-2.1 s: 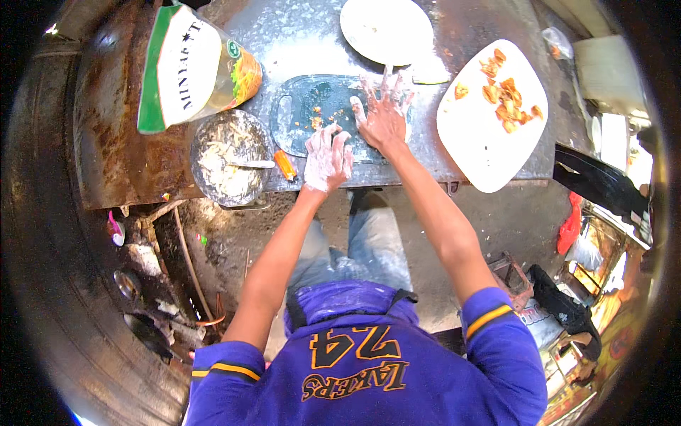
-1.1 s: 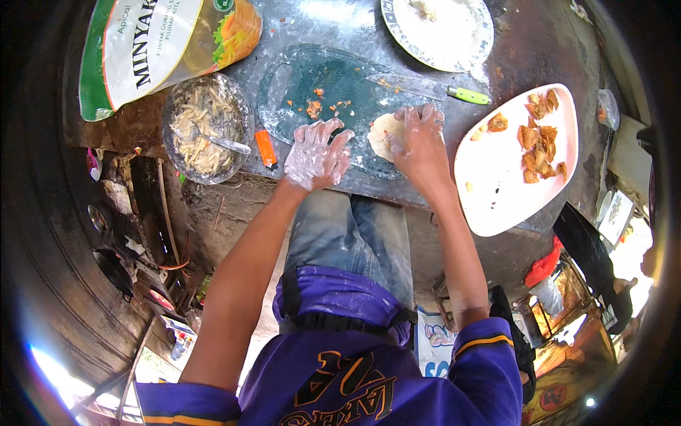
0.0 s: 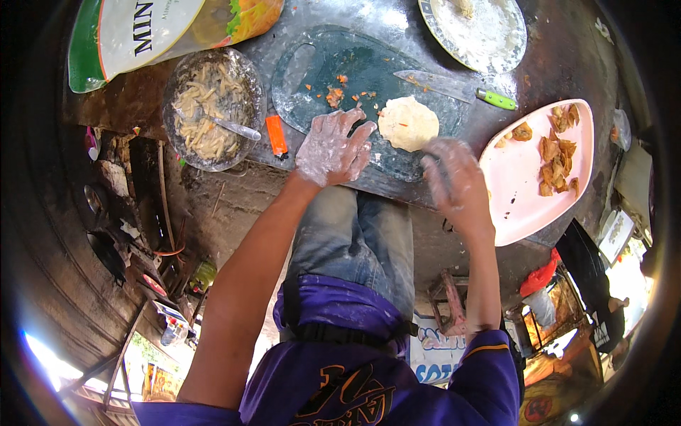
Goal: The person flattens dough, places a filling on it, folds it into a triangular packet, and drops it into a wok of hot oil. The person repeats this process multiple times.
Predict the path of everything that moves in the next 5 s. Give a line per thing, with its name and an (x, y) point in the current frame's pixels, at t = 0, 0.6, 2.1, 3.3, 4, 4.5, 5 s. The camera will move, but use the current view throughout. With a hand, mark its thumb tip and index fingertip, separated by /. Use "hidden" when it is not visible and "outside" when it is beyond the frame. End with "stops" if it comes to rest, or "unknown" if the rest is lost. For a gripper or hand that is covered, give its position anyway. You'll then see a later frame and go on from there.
flat round of dough: (408, 124) (395, 128) hidden (379, 140) (411, 138) (407, 136) (402, 135)
left hand: (361, 148)/(370, 124) (367, 159)/(390, 127) (359, 143)/(370, 117) (363, 150)/(376, 113) (366, 154)/(388, 117) (365, 154)/(375, 115) (366, 156)/(384, 121)
right hand: (431, 162)/(429, 144) (404, 80)/(421, 50) (395, 86)/(413, 58) (382, 159)/(402, 137) (435, 130)/(431, 98) (397, 134)/(397, 124) (416, 129)/(419, 114)

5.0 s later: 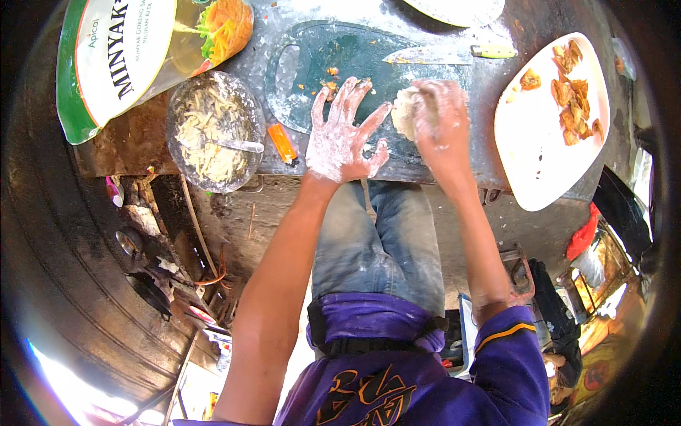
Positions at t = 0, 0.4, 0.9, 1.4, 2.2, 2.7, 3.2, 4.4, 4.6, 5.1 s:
flat round of dough: (406, 113) (408, 113) (403, 111) (445, 123) (408, 120) (415, 117) (411, 125) (414, 132) (423, 117) (401, 101)
left hand: (379, 145)/(387, 105) (379, 148)/(390, 108) (380, 148)/(379, 106) (372, 140)/(369, 106) (384, 167)/(401, 129) (384, 161)/(403, 125) (386, 162)/(405, 124) (408, 79)/(403, 40) (394, 86)/(388, 59) (432, 157)/(413, 117)
right hand: (420, 103)/(419, 87) (423, 95)/(424, 74) (420, 86)/(424, 57) (380, 65)/(396, 36) (417, 58)/(444, 28) unknown

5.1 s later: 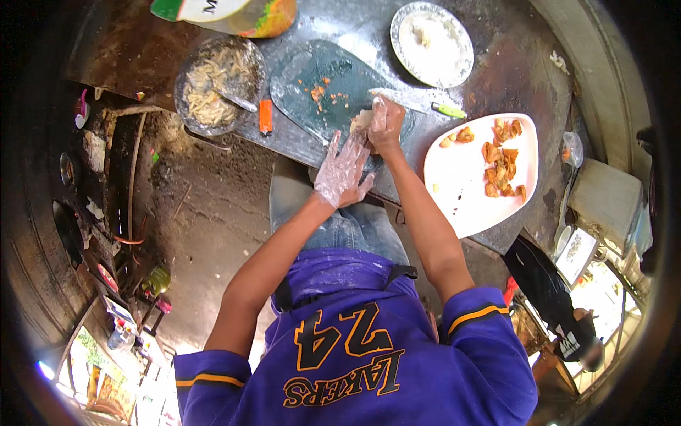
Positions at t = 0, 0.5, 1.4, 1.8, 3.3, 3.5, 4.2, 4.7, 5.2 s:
flat round of dough: (363, 121) (377, 127) (376, 118) (378, 132) stops
metal spoon: (238, 101) (238, 101) (238, 101) (235, 99) (228, 111) (231, 108) (228, 99) (263, 99) (410, 140)
left hand: (371, 173)/(367, 139) (371, 163)/(373, 119) (364, 167)/(372, 121) (244, 139)/(246, 130) (212, 101)/(213, 95) (212, 97)/(211, 91) (194, 105)/(193, 73) (205, 104)/(193, 86) (343, 136)/(353, 107)
right hand: (375, 99)/(376, 110) (375, 148)/(394, 119) (364, 157)/(380, 127) (255, 102)/(266, 88) (249, 115)/(259, 111) (253, 114)/(263, 109) (245, 97)/(252, 101) (293, 100)/(295, 99) (427, 149)/(431, 148)

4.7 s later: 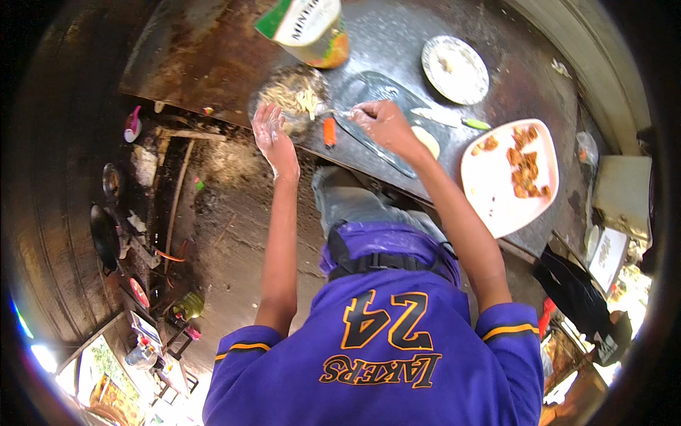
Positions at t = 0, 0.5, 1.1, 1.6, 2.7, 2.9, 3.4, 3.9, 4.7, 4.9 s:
flat round of dough: (427, 143) (427, 143) (422, 146) (425, 147) (419, 145) stops
metal spoon: (333, 112) (446, 147) (446, 151) (449, 153) (332, 123) (308, 119) (323, 124) stops
left hand: (278, 118)/(267, 102) (393, 150)/(400, 125) (409, 149)/(410, 131) (418, 149)/(416, 137) (326, 170)/(323, 162) (327, 179)/(329, 168) (408, 155)/(416, 133) (404, 151)/(408, 141) (394, 144)/(396, 120) (368, 137)/(363, 115)
right hand: (355, 115)/(355, 117) (461, 156)/(464, 155) (458, 158)/(458, 155) (460, 161)/(460, 158) (317, 126)/(320, 127) (322, 130)/(326, 127) (423, 158)/(424, 141) (426, 156)/(424, 148) (425, 151)/(425, 143) (403, 133)/(400, 124)

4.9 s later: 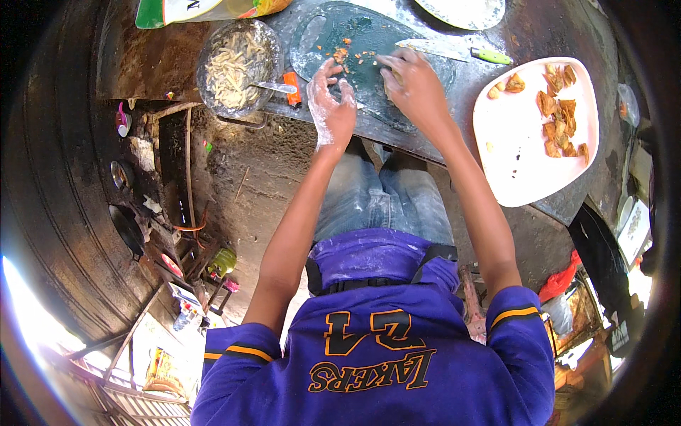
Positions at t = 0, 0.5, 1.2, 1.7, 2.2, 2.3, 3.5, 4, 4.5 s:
pinch of chopped orange-brown bits: (340, 54) (342, 56) (411, 87) (412, 89) stops
left hand: (346, 84)/(333, 58) (340, 80)/(313, 54) (401, 95)/(388, 62) (400, 96)/(401, 83) (390, 95)/(394, 79) (390, 97)/(394, 85) (397, 94)/(393, 53) (399, 91)/(405, 51) (406, 102)/(403, 84)
right hand: (390, 74)/(385, 62) (354, 61)/(348, 50) (423, 92)/(421, 82) (424, 95)/(425, 87) (429, 96)/(429, 88) (430, 95)/(429, 87) (427, 87)/(420, 67) (428, 86)/(419, 72) (425, 98)/(419, 83)

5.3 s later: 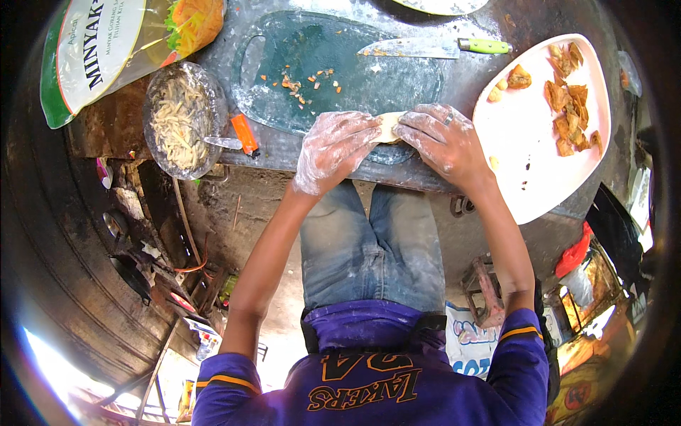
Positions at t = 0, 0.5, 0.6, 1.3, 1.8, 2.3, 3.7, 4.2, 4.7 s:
flat round of dough: (388, 127) (399, 128) (398, 128) (397, 126) (398, 127) (404, 125) (398, 119) (397, 115) (403, 114)
left hand: (367, 143)/(375, 133) (365, 156)/(385, 130) (370, 153)/(386, 128) (369, 158)/(385, 126) (366, 147)/(383, 126) (373, 130)/(386, 113) (368, 131)/(390, 102) (366, 125)/(384, 94) (380, 174)/(376, 109)
right hand: (419, 144)/(403, 129) (423, 159)/(408, 137) (415, 162)/(410, 131) (366, 152)/(416, 118) (386, 140)/(425, 113) (359, 152)/(411, 135) (329, 144)/(382, 141) (327, 143)/(388, 133) (376, 153)/(427, 112)

